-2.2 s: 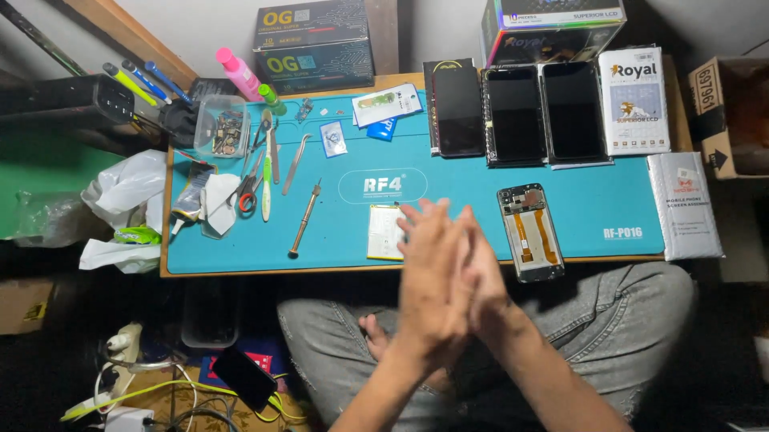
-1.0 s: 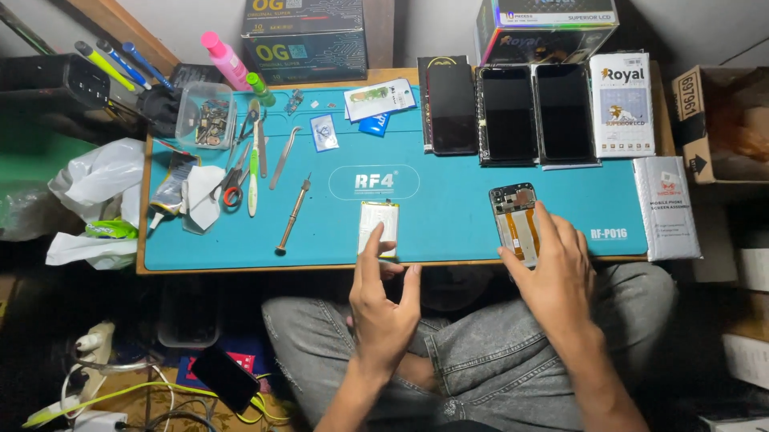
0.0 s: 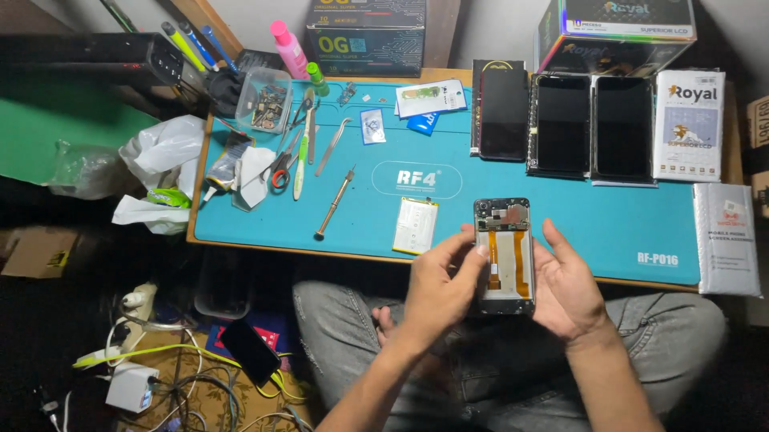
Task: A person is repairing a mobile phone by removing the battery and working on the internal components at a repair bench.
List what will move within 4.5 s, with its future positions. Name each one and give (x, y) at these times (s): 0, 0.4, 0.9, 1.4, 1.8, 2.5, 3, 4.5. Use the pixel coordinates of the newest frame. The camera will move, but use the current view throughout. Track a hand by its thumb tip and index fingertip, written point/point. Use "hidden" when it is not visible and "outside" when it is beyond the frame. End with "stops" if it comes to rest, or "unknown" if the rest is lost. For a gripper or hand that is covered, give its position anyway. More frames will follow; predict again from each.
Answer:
opened phone with orange flex cables: (503, 256) (510, 257) (527, 251) (532, 253) (519, 251) (522, 258) stops
metal precision screwdriver: (334, 204) (334, 200) (448, 225) (496, 234) (510, 240) (501, 232) (500, 230) (466, 234)
left hand: (474, 248)/(481, 229) (342, 198)/(333, 184) (450, 230)/(451, 213) (507, 240)/(514, 237) (526, 235)/(530, 227) (527, 236)/(525, 230) (526, 235)/(524, 227) (495, 240)/(492, 223)
right hand: (551, 221)/(497, 219) (545, 216)/(494, 220) (558, 212)/(508, 217) (563, 218)/(519, 223) (549, 223)/(509, 219) (543, 226)/(507, 224) (542, 228)/(504, 230) (555, 225)/(511, 226)

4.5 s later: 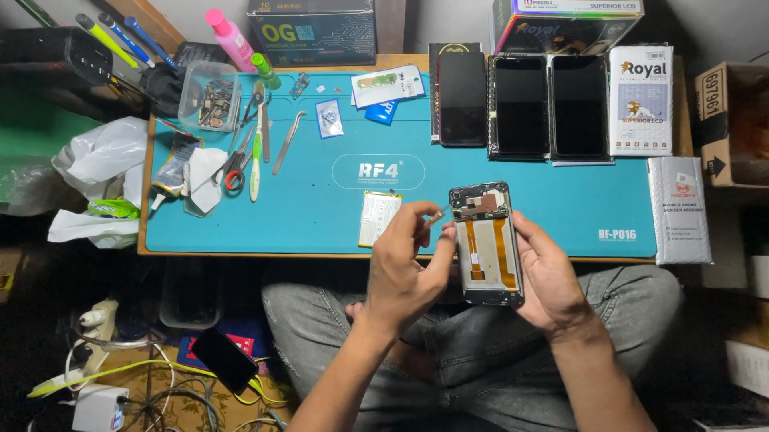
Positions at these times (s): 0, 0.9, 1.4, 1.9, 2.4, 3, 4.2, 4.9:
opened phone with orange flex cables: (487, 244) (500, 236) (504, 233) stops
metal precision screwdriver: (423, 227) (456, 220) (451, 221) (446, 227) (452, 219) (444, 213) (452, 213) (460, 209)
left hand: (455, 230)/(451, 213) (461, 219)/(470, 211) (462, 221)/(456, 219) (465, 223)/(456, 220) (461, 221)/(459, 220) (449, 225)/(454, 197) (458, 214)/(461, 209) (457, 220)/(456, 214)
right hand: (517, 209)/(474, 212) (520, 204)/(482, 186) (511, 211)/(483, 182) (509, 207)/(483, 180) (510, 210)/(483, 181) (524, 200)/(489, 184) (526, 192)/(479, 202) (518, 207)/(485, 184)

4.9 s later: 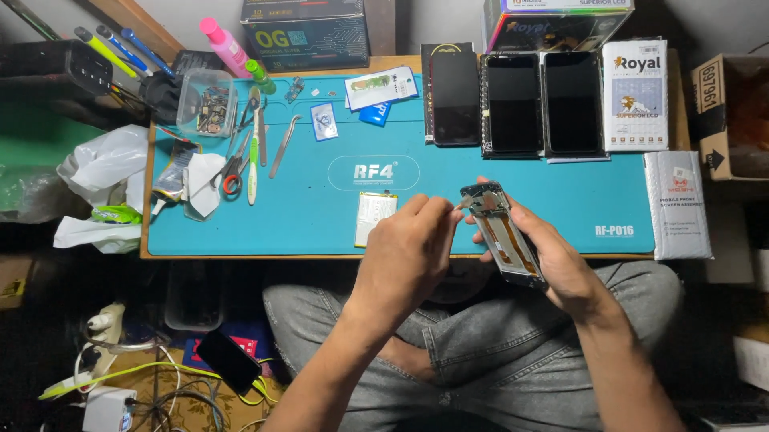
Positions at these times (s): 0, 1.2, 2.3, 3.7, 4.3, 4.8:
opened phone with orange flex cables: (503, 235) (506, 231) (501, 237) (499, 236) (495, 234) (488, 211)
metal precision screwdriver: (454, 210) (444, 212) (432, 211) (432, 219) (435, 210) (426, 206)
left hand: (451, 221)/(451, 215) (446, 221)/(448, 205) (440, 215)/(443, 210) (439, 219)/(434, 220) (436, 218)/(436, 214) (406, 214)/(403, 221)
right hand: (513, 206)/(481, 183) (522, 198)/(485, 184) (525, 197)/(481, 202) (514, 206)/(475, 199) (512, 199)/(471, 197) (514, 172)/(471, 183)

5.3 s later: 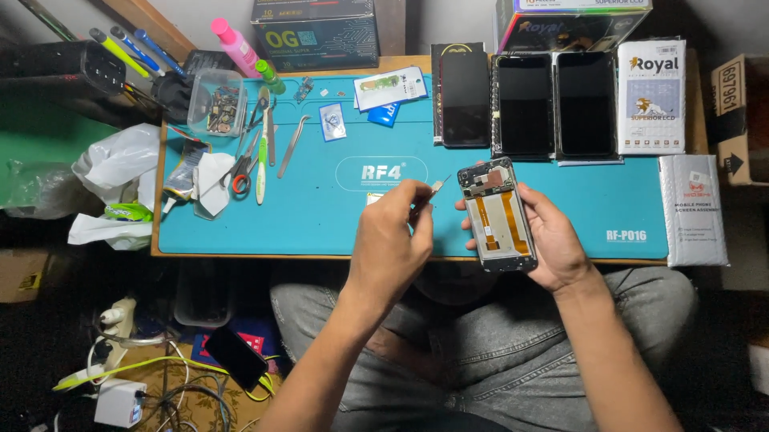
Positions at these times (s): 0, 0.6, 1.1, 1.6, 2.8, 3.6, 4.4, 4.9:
metal precision screwdriver: (425, 198) (425, 202) (425, 205) (429, 206) hidden (446, 205) (443, 206) (452, 193)
left hand: (415, 210)/(424, 186) (428, 203)/(433, 195) (436, 204)/(425, 207) (438, 206)/(426, 207) (411, 212)/(408, 220) (448, 206)/(449, 203) (448, 206)/(443, 211) (443, 203)/(437, 219)
right hand: (522, 174)/(478, 185) (520, 178)/(475, 186) (513, 190)/(470, 191) (514, 190)/(472, 190) (536, 173)/(492, 183) (528, 182)/(485, 188) (515, 194)/(475, 191) (512, 193)/(474, 185)

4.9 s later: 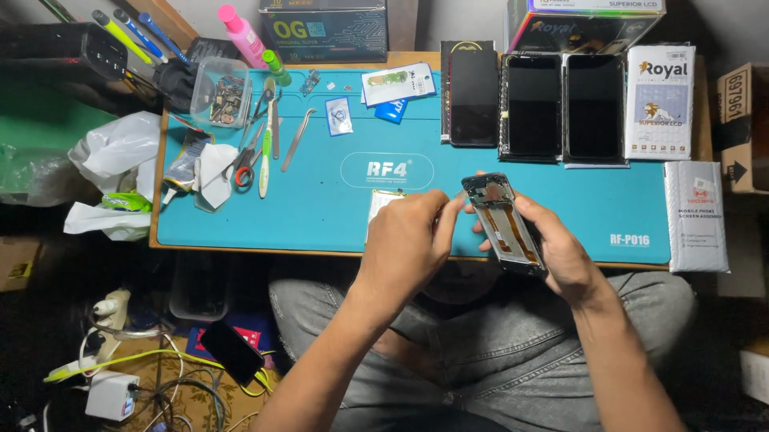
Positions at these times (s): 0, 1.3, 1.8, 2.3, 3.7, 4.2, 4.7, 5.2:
opened phone with orange flex cables: (503, 224) (514, 216) (532, 214) (518, 222) (506, 231) (505, 230) (504, 232) (511, 229)
metal precision screwdriver: (460, 196) (481, 180) (448, 187) (419, 193) (430, 215) (442, 208) (449, 206) (432, 203)
left hand: (451, 206)/(444, 221) (469, 195)/(463, 201) (431, 203)/(427, 200) (412, 211)/(414, 176) (439, 216)/(434, 220) (447, 221)/(440, 209) (442, 218)/(438, 216) (415, 226)/(421, 182)
right hand: (520, 198)/(481, 187) (532, 182)/(486, 183) (561, 169)/(503, 183) (551, 176)/(498, 188) (532, 195)/(480, 197) (526, 200)/(480, 196) (525, 199)/(479, 198) (536, 189)/(492, 195)

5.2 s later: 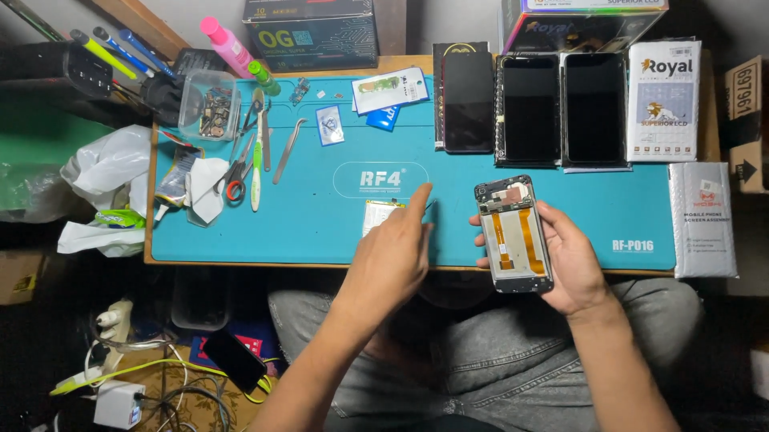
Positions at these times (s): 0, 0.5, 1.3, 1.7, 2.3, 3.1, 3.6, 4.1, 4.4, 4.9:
opened phone with orange flex cables: (514, 234) (508, 238) (499, 244) (510, 237) (499, 241) (484, 253) (490, 259) (493, 265) (486, 264) (488, 256)
metal precision screwdriver: (432, 213) (417, 211) (439, 210) (407, 210) (375, 208) (331, 206) stops
small black motherboard cover: hidden hidden (476, 196) (444, 202) (442, 192) hidden hidden hidden hidden hidden
left hand: (416, 234)/(422, 190) (432, 209)/(421, 203) (461, 210)/(461, 197) (425, 209)/(428, 205) (355, 201)/(360, 175) (480, 226)/(485, 210) (483, 221)/(487, 211) (479, 229)/(481, 226) (470, 238)/(471, 233) (469, 226)/(472, 218)
right hand: (539, 193)/(494, 199) (533, 198)/(491, 205) (518, 201)/(479, 212) (531, 195)/(492, 204) (525, 203)/(483, 205) (485, 246)/(476, 219) (492, 242)/(476, 217) (495, 250)/(471, 215) (491, 258)/(467, 224) (493, 243)/(475, 212)

